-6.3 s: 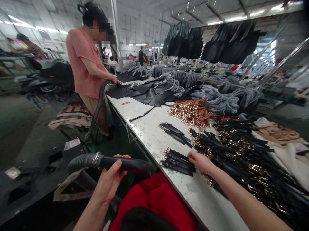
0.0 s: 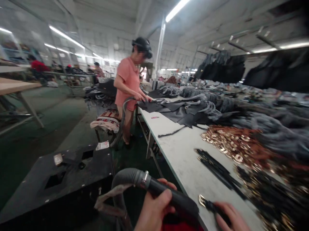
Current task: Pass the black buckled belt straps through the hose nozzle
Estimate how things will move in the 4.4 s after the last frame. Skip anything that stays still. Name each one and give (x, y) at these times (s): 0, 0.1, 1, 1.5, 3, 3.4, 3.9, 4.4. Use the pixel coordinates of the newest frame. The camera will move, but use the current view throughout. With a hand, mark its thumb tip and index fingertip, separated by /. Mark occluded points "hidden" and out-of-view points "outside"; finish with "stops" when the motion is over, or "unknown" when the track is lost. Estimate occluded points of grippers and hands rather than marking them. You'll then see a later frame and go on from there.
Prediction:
black hose nozzle: (173, 198) (172, 196) (225, 195) (233, 198) (201, 187) (204, 197) (227, 202) (231, 206)
black buckled belt strap: hidden (221, 212) (233, 217) (235, 219) (233, 219) (235, 226) (240, 228) (241, 229)
left hand: (169, 190)/(164, 182) (171, 189)/(166, 182) (237, 195)/(224, 186) (236, 193)/(223, 185) (202, 179)/(191, 171) (206, 190)/(194, 180) (233, 200)/(220, 192) (230, 196)/(218, 189)

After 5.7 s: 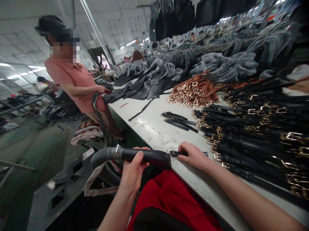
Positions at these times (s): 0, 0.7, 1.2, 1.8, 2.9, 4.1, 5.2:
black hose nozzle: (146, 157) (167, 142) (139, 159) (143, 161) (167, 159) (149, 153) (137, 150)
black buckled belt strap: (186, 154) (189, 154) (190, 158) (190, 162) (193, 162) (192, 162) (188, 162)
left hand: (141, 151)/(138, 149) (163, 137)/(161, 137) (135, 155)/(132, 152) (140, 157)/(137, 154) (167, 159)/(161, 154) (144, 148)/(143, 147) (129, 145)/(129, 144)
right hand: (180, 155)/(180, 152) (188, 152)/(187, 153) (185, 158)/(184, 157) (184, 163)/(182, 161) (188, 162)/(182, 151) (187, 162)/(183, 154) (174, 150)/(170, 145)

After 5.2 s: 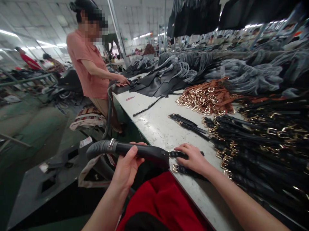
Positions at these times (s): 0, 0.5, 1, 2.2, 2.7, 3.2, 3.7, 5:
black hose nozzle: (143, 153) (148, 152) (147, 154) (147, 155) (146, 154) (165, 142) (176, 140) (141, 153)
left hand: (136, 146)/(134, 144) (143, 146)/(140, 144) (143, 148)/(140, 146) (142, 150)/(139, 146) (140, 148)/(138, 145) (167, 138)/(163, 136) (177, 136)/(173, 134) (133, 150)/(132, 144)
right hand: (179, 157)/(175, 150) (179, 155)/(177, 151) (182, 156)/(177, 151) (181, 154)/(178, 151) (184, 150)/(180, 147) (186, 151)/(184, 151) (186, 150)/(185, 150) (184, 154)/(185, 152)

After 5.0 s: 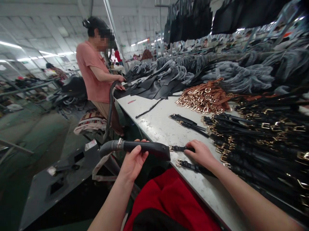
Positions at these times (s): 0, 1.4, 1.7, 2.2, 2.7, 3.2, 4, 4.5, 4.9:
black hose nozzle: (147, 149) (176, 142) (165, 140) (151, 144) (144, 142) (142, 146) (164, 129) (147, 137) (141, 142)
black buckled belt strap: (187, 149) (194, 155) (193, 155) (190, 156) (191, 157) (189, 156) stops
black buckled belt strap: hidden hidden hidden hidden hidden (188, 136) (190, 138) (186, 139) (184, 140)
left hand: (140, 146)/(138, 141) (172, 138)/(169, 136) (165, 136)/(161, 135) (148, 139)/(145, 137) (139, 137)/(138, 136) (137, 140)/(136, 139) (163, 125)/(159, 124) (142, 132)/(139, 131) (136, 138)/(134, 136)
right hand: (186, 150)/(187, 148) (191, 154)/(189, 154) (192, 154)/(188, 154) (192, 154)/(188, 154) (194, 149)/(189, 148) (186, 134)/(186, 134) (183, 137)/(181, 135) (181, 138)/(177, 137) (175, 136)/(177, 139)

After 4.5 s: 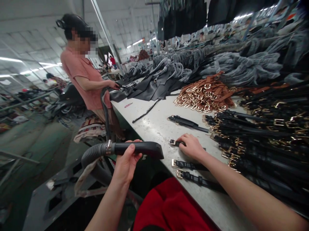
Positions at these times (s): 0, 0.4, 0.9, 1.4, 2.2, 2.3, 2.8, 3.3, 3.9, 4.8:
black hose nozzle: (140, 150) (133, 156) (131, 157) (158, 138) (159, 138) (157, 136) (143, 143) (141, 152) (162, 137) (131, 169)
black buckled belt strap: (187, 144) (184, 146) (180, 148) (186, 147) (186, 148) (185, 146) (183, 147) (183, 147) (187, 146) (186, 155)
left hand: (133, 145)/(131, 142) (127, 153)/(125, 149) (125, 153)/(124, 150) (155, 136)/(152, 134) (161, 134)/(158, 132) (160, 133)/(157, 132) (138, 139)/(135, 138) (134, 148)/(132, 145) (163, 133)/(159, 131) (124, 165)/(123, 160)
right hand: (181, 143)/(177, 142) (174, 142)/(177, 145) (170, 144)/(170, 143) (179, 150)/(177, 148) (182, 144)/(178, 140) (182, 144)/(178, 140) (181, 147)/(176, 146) (179, 150)/(177, 148) (183, 145)/(178, 138) (180, 156)/(180, 155)

